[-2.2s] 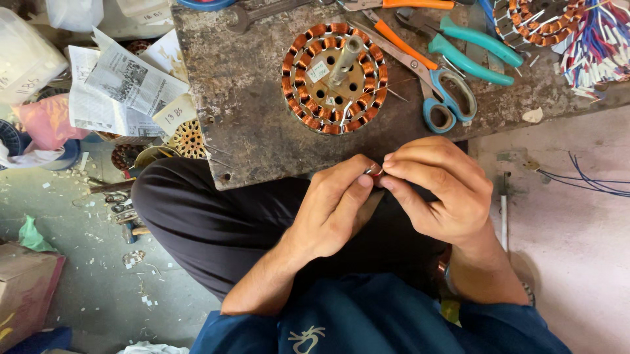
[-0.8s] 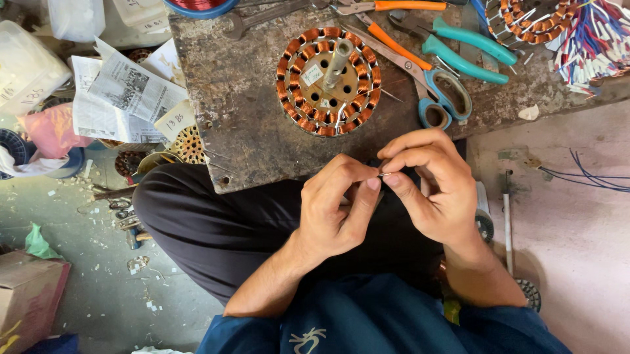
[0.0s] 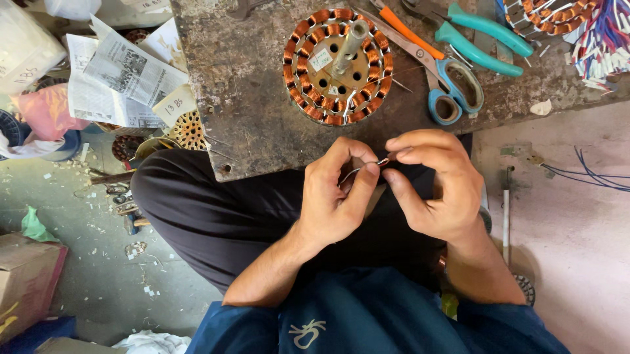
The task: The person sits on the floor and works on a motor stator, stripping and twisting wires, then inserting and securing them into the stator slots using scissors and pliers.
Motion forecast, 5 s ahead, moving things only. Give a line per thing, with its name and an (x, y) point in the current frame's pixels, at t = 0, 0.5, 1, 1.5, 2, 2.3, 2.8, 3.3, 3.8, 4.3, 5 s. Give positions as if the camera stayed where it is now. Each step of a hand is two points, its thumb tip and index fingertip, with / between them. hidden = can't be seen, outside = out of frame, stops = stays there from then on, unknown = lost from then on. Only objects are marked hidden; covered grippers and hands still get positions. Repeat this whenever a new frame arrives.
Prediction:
red, white and black wire bundle: (352, 173) (351, 173) (352, 172) (366, 173) (374, 175) (389, 177) (388, 175) (386, 172) (382, 170) stops
left hand: (373, 164)/(369, 165) (369, 167)/(367, 170) (372, 170)/(370, 169) (383, 173)/(385, 165) (386, 180)/(401, 162) (388, 178)/(407, 165) (391, 183)/(410, 161) (385, 175)/(405, 160) (384, 173)/(407, 156) (378, 168)/(399, 157) (375, 171)/(395, 157)
right hand: (389, 169)/(411, 154) (385, 170)/(419, 173) (387, 163)/(417, 155) (394, 160)/(401, 157) (396, 177)/(400, 167) (415, 174)/(429, 162) (418, 166)/(422, 165) (413, 176)/(418, 162) (410, 168)/(403, 165) (408, 160)/(417, 159) (406, 169)/(414, 160)

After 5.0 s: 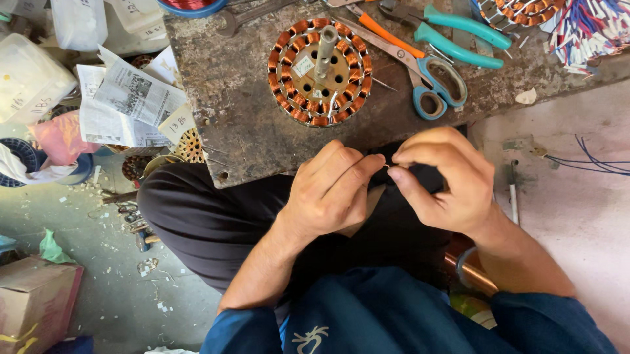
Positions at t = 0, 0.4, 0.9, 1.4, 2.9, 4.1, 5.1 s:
red, white and black wire bundle: (370, 169) (371, 170) (373, 169) (401, 156) (396, 205) (368, 176) (343, 175)
left hand: (364, 172)/(379, 157) (368, 175)/(382, 159) (368, 178)/(384, 162) (385, 175)/(383, 139) (363, 184)/(370, 175) (373, 174)/(372, 168) (360, 167)/(358, 166)
right hand: (394, 169)/(399, 159) (392, 165)/(397, 163) (396, 167)/(401, 161) (449, 140)/(448, 141) (379, 185)/(378, 178) (375, 189)/(380, 164) (379, 175)/(386, 165)

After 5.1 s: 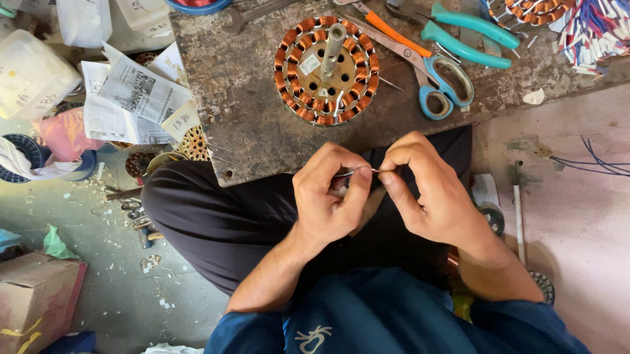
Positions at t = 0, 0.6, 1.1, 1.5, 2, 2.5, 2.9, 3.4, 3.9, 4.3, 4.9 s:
red, white and black wire bundle: (346, 174) (351, 174) (343, 174) (347, 171) (339, 174) (337, 180) (331, 174) (340, 181) (352, 189) (316, 141) (284, 115)
left hand: (363, 166)/(362, 165) (374, 172)/(370, 168) (365, 169)/(359, 167) (345, 160)/(343, 155) (359, 166)/(354, 167) (341, 167)/(335, 163) (339, 160)/(331, 154) (366, 177)/(362, 171) (368, 176)/(368, 168) (333, 128)/(332, 120) (336, 96)/(332, 81)
right hand: (383, 174)/(389, 165) (382, 172)/(390, 162) (373, 177)/(378, 169) (367, 179)/(369, 173) (368, 175)/(372, 170) (377, 183)/(379, 180) (368, 178)/(378, 173) (373, 170)/(379, 164) (387, 169)/(388, 177) (389, 136)/(394, 125) (362, 87)/(358, 80)

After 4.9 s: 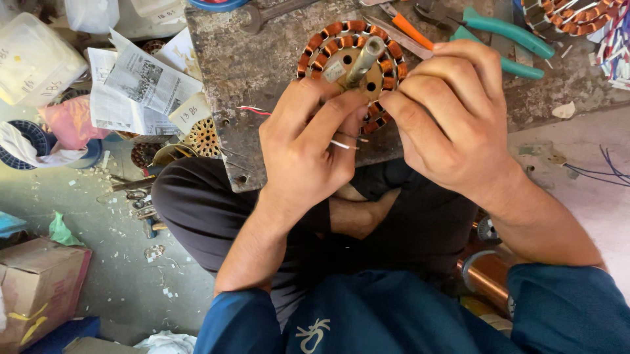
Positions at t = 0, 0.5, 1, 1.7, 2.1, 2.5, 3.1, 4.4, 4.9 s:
red, white and black wire bundle: (305, 126) (315, 109) (315, 108) (311, 110) (312, 111) (307, 113) stops
left hand: (362, 108)/(361, 94) (345, 117)/(362, 93) (356, 115)/(362, 94) (360, 118)/(362, 107) (366, 117)/(363, 107) (361, 116)/(358, 103) (359, 119)/(355, 106) stops
right hand: (391, 101)/(389, 95) (386, 97)/(382, 91) (384, 92)/(391, 92) (374, 98)/(373, 88) (376, 95)/(381, 84) (383, 119)/(373, 111) (382, 118)/(375, 110) (377, 84)/(381, 81) (380, 106)/(383, 103)

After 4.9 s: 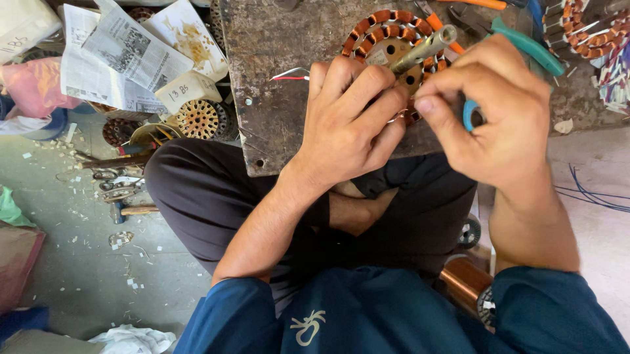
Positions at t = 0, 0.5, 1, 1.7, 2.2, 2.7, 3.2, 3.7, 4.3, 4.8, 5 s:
red, white and black wire bundle: (346, 95) (348, 95) (350, 95) (350, 97) (350, 97) (349, 95) (350, 94) (352, 97) (349, 92) (354, 91) (358, 87)
blue-handled scissors: (463, 87) (463, 87) (463, 87) (463, 87) (463, 87) (463, 87) (463, 87) (463, 87) (463, 87) (478, 74) (487, 81)
left hand: (399, 112)/(405, 95) (403, 115)/(404, 94) (403, 113)/(407, 94) (407, 114)/(406, 102) (409, 114)/(407, 101) (408, 112)/(409, 97) (408, 112)/(409, 97) (407, 115)/(410, 100) (407, 106)/(412, 91) stops
right hand: (424, 99)/(431, 96) (421, 115)/(427, 108) (422, 115)/(429, 107) (421, 114)/(427, 107) (421, 111)/(426, 105) (420, 108)/(425, 103) (422, 96)/(429, 92) (423, 88)/(431, 83) (488, 92)/(499, 73) (483, 122)/(497, 90) (493, 125)/(506, 98)

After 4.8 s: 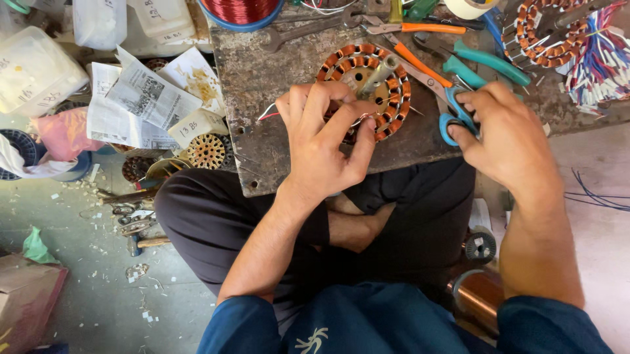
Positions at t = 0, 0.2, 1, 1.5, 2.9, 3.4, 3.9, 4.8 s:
red, white and black wire bundle: (320, 116) (323, 113) (336, 121) (336, 123) (338, 123) (331, 124) (333, 127) (336, 129)
blue-handled scissors: (438, 89) (448, 94) (439, 225) (408, 216) (458, 122) (449, 132) stops
right hand: (453, 131)/(462, 101) (463, 132)/(472, 108) (503, 273)/(434, 286) (462, 253)/(415, 275) (466, 157)/(482, 133) (396, 126)/(380, 114) (397, 120)/(381, 111) (387, 119)/(382, 102)

